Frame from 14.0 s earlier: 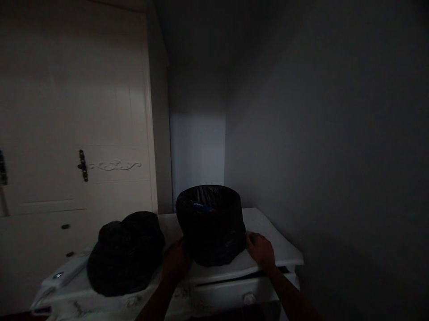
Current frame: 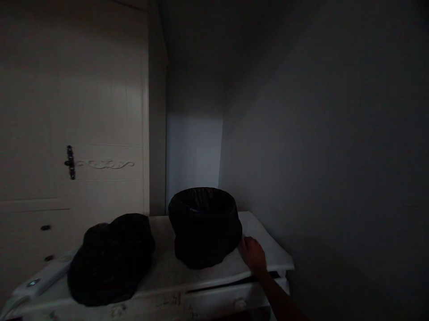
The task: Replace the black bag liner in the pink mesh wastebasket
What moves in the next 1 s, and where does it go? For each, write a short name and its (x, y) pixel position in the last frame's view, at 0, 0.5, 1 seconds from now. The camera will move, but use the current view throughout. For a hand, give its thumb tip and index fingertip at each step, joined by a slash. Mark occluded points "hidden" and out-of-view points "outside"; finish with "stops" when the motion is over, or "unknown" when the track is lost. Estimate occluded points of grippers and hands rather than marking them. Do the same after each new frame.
right hand: (243, 239)/(242, 243) (243, 239)/(242, 244) (246, 223)/(236, 222)

